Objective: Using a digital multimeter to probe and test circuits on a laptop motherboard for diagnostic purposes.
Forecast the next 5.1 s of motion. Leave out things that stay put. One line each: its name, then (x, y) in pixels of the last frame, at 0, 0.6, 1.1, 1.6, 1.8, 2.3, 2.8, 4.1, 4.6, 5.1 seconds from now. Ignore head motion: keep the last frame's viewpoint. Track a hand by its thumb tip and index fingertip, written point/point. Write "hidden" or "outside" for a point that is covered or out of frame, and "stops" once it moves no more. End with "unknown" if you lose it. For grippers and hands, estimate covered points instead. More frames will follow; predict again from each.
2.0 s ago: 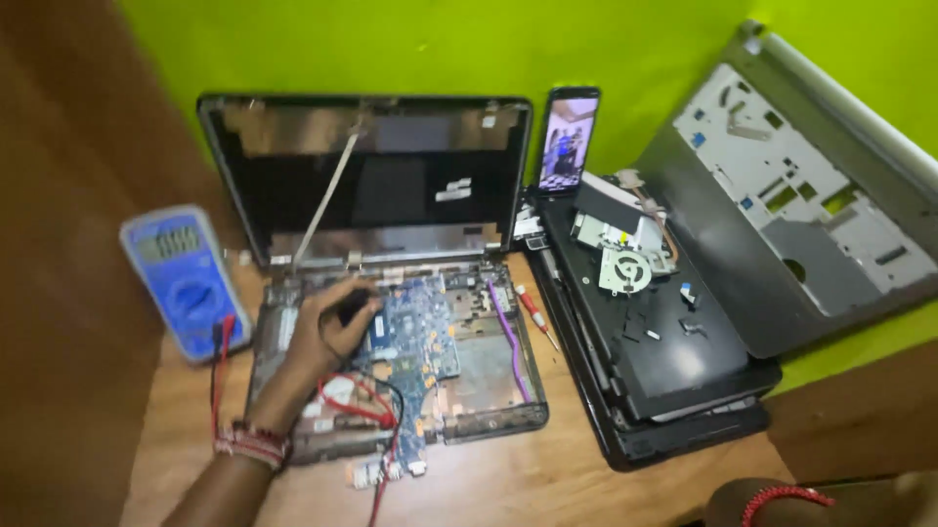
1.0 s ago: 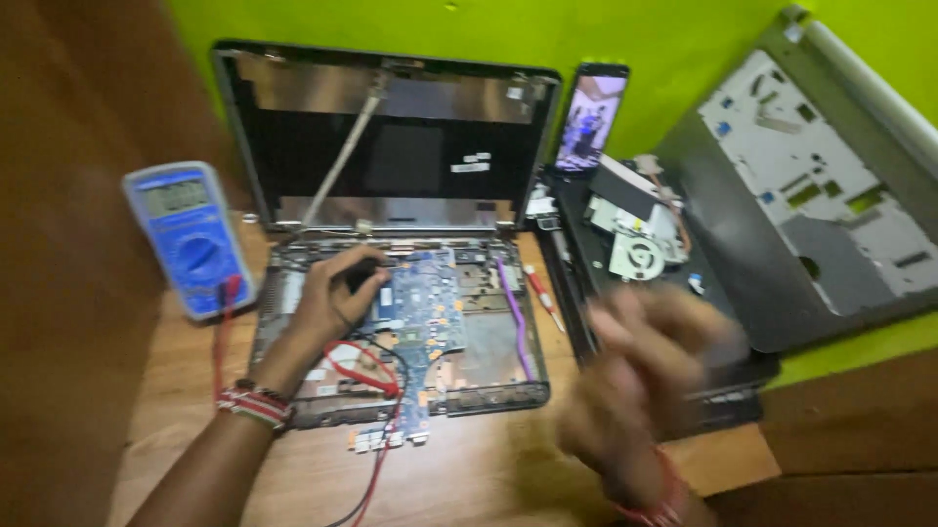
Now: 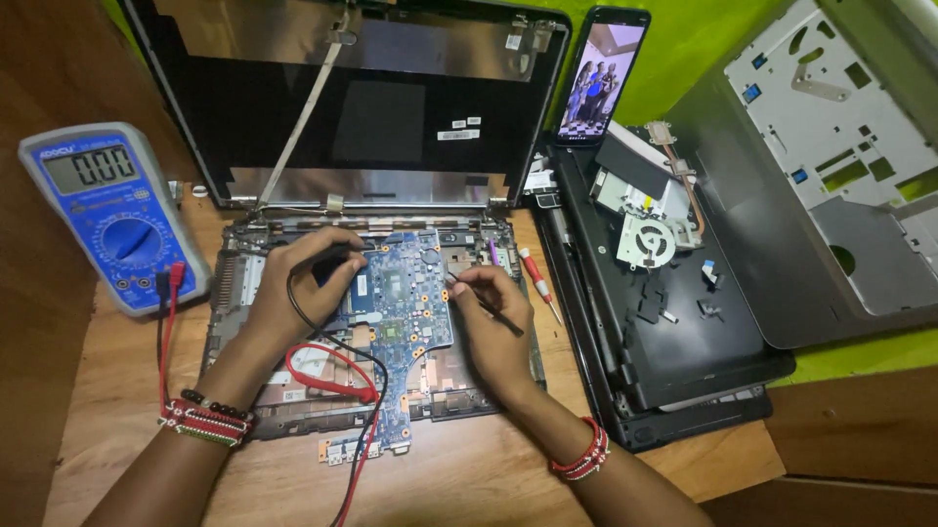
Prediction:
right hand: (460, 286)/(459, 277) (457, 293)/(455, 290) (448, 294)/(452, 288) stops

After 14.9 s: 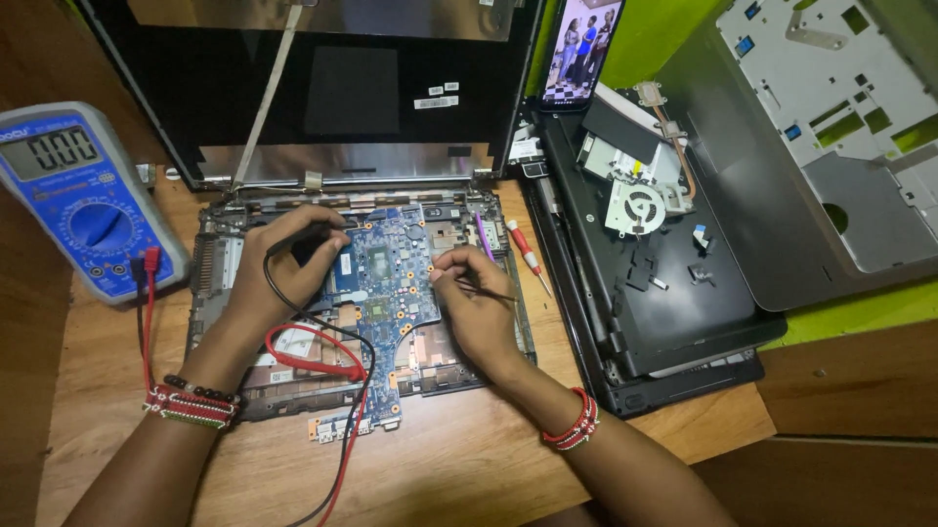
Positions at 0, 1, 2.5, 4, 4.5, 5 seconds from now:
black tweezers: (478, 288) (475, 290) (475, 292) hidden (500, 424) (449, 405)

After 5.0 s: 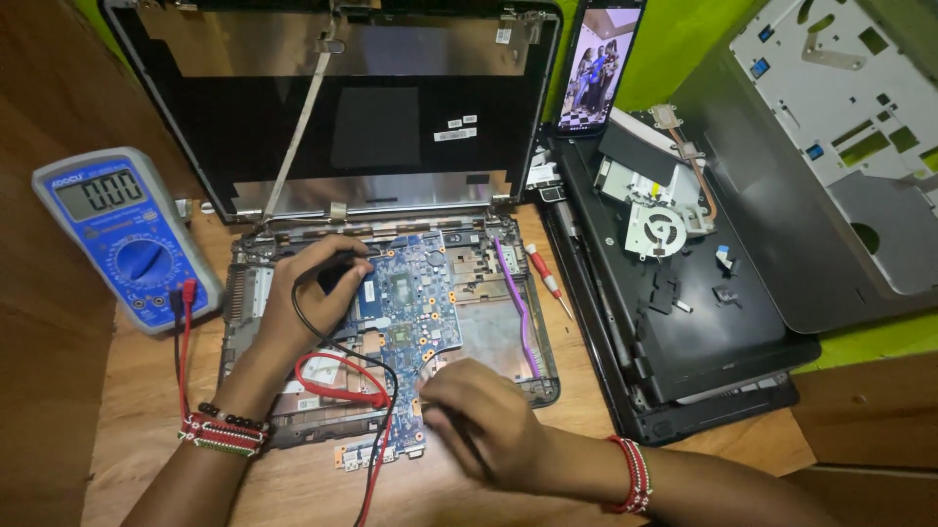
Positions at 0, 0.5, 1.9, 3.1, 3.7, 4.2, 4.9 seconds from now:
black tweezers: (463, 432) (498, 387) (458, 402) (465, 401) stops
right hand: (426, 415)/(418, 395) (466, 375)/(461, 368) (438, 408)/(435, 400) (443, 403)/(439, 399) stops

